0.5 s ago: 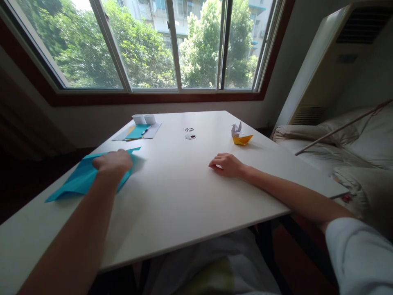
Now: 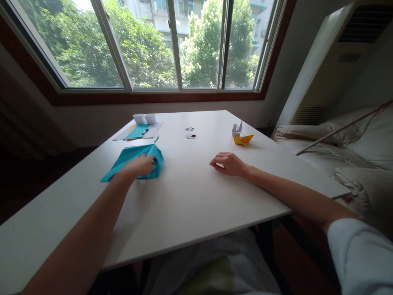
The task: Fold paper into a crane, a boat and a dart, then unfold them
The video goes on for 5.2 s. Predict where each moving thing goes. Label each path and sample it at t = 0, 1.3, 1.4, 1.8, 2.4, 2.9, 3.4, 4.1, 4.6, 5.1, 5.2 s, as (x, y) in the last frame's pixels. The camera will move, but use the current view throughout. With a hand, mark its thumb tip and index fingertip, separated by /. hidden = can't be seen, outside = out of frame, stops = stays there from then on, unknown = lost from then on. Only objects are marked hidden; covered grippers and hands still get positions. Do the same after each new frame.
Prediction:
large creased turquoise paper sheet: (136, 160) (206, 187) (205, 186) (207, 189) (206, 188) (199, 174) (206, 175) (203, 173) (205, 165) (204, 159) (205, 160)
left hand: (159, 161)/(155, 163) (201, 177)/(202, 171) (201, 178)/(203, 168) (200, 188)/(204, 165) (197, 178)/(199, 162) (190, 165)/(185, 163) (201, 177)/(198, 170) (185, 164)/(184, 156) (183, 165)/(181, 161) (184, 158)/(180, 158) (184, 160)/(182, 158)
right hand: (214, 165)/(211, 167) (211, 169)/(210, 164) (210, 171)/(211, 166) (209, 173)/(203, 162) (217, 171)/(211, 158) (211, 175)/(202, 170) (212, 175)/(205, 169) (218, 170)/(210, 164) (221, 164)/(222, 152) (222, 159)/(220, 154) (222, 159)/(221, 155)

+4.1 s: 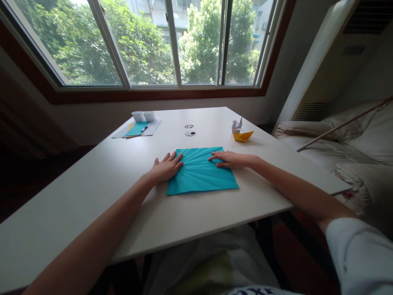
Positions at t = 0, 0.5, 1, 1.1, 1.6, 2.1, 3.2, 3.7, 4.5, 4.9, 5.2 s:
large creased turquoise paper sheet: (201, 170) (203, 163) (202, 156) (203, 157) (207, 161) (208, 170) (206, 171) (205, 170) (205, 170) (201, 168) (205, 166)
left hand: (183, 161)/(182, 154) (182, 162)/(179, 159) (182, 155)/(178, 156) (182, 157)/(180, 156) (181, 164)/(180, 163) (179, 167)/(184, 168) (203, 174)/(203, 163) (204, 176)/(201, 160) (187, 184)/(179, 159) (178, 182)/(176, 157) (176, 167)/(172, 151)
right hand: (217, 167)/(209, 161) (220, 161)/(222, 149) (221, 156)/(219, 151) (221, 156)/(220, 152) (223, 154)/(223, 153) (227, 157)/(221, 159) (211, 177)/(203, 161) (209, 182)/(201, 159) (227, 178)/(221, 152) (226, 174)/(212, 154) (220, 156)/(220, 156)

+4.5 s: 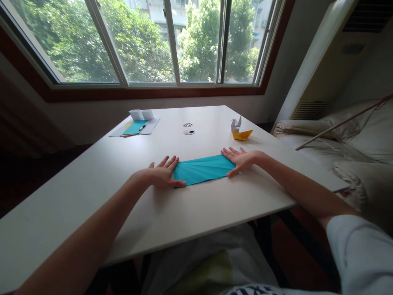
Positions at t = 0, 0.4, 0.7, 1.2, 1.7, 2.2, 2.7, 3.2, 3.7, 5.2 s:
large creased turquoise paper sheet: (204, 170) (200, 168) (204, 165) (204, 160) (207, 161) (203, 172) (202, 180) (203, 183) stops
left hand: (186, 184)/(178, 158) (177, 181)/(175, 156) (175, 167)/(171, 150) (187, 153)/(185, 154) (198, 176)/(203, 169) (201, 173)/(198, 171) (201, 174)/(199, 167) (200, 177)/(199, 159) (197, 172)/(193, 155) unknown
right hand: (227, 177)/(220, 151) (225, 173)/(211, 153) (220, 155)/(220, 155) (219, 147)/(227, 130) (223, 152)/(218, 134) (216, 162)/(210, 160) (210, 165)/(209, 165) (211, 165)/(207, 159) (215, 163)/(217, 149) (218, 159)/(207, 141)

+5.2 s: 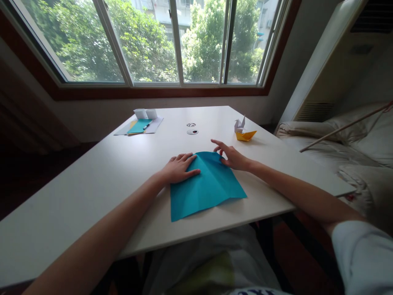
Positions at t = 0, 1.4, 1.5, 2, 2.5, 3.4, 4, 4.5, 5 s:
large creased turquoise paper sheet: (206, 184) (202, 185) (202, 185) (202, 184) (202, 184) (202, 184) (212, 170) (206, 163) (202, 160)
right hand: (221, 159)/(211, 141) (222, 169)/(214, 172) (220, 168)/(215, 169) (205, 158)/(204, 155) (202, 158)/(204, 152) (215, 170)/(207, 168) (210, 162)/(204, 161) (216, 159)/(204, 159) (228, 162)/(215, 159)

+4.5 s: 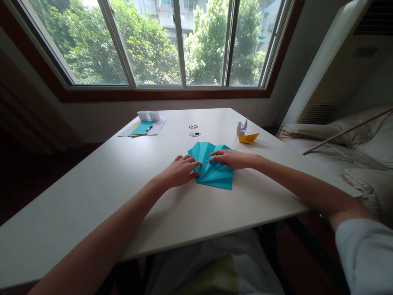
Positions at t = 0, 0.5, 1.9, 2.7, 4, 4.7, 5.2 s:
large creased turquoise paper sheet: (210, 166) (205, 162) (205, 161) (205, 159) (204, 158) (219, 159) (221, 183)
left hand: (199, 173)/(202, 166) (201, 175)/(202, 162) (209, 175)/(201, 162) (211, 175)/(201, 162) unknown
right hand: (220, 162)/(208, 162) (232, 165)/(218, 162) (218, 170)/(210, 172) (216, 186)/(207, 170) (221, 165)/(214, 152) (220, 186)/(212, 176) (217, 196)/(204, 188)

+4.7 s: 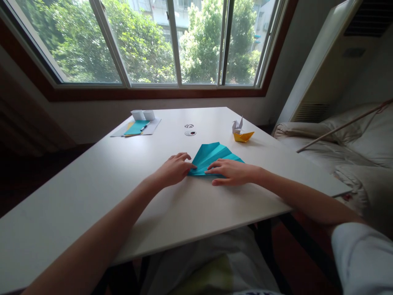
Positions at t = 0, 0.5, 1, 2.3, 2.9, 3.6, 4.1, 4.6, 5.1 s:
large creased turquoise paper sheet: (212, 158) (214, 182) (211, 188) (206, 182) (203, 184) stops
left hand: (189, 169)/(196, 169) (194, 172)/(195, 165) (198, 172)/(198, 171) (196, 170)/(202, 164) stops
right hand: (213, 185)/(205, 175) (209, 196)/(196, 188) (212, 180)/(203, 175) (221, 161)/(220, 161) (217, 166)/(210, 166) (211, 171)/(207, 165) (195, 156)/(197, 150) (194, 155)/(196, 149) (203, 167)/(205, 158)

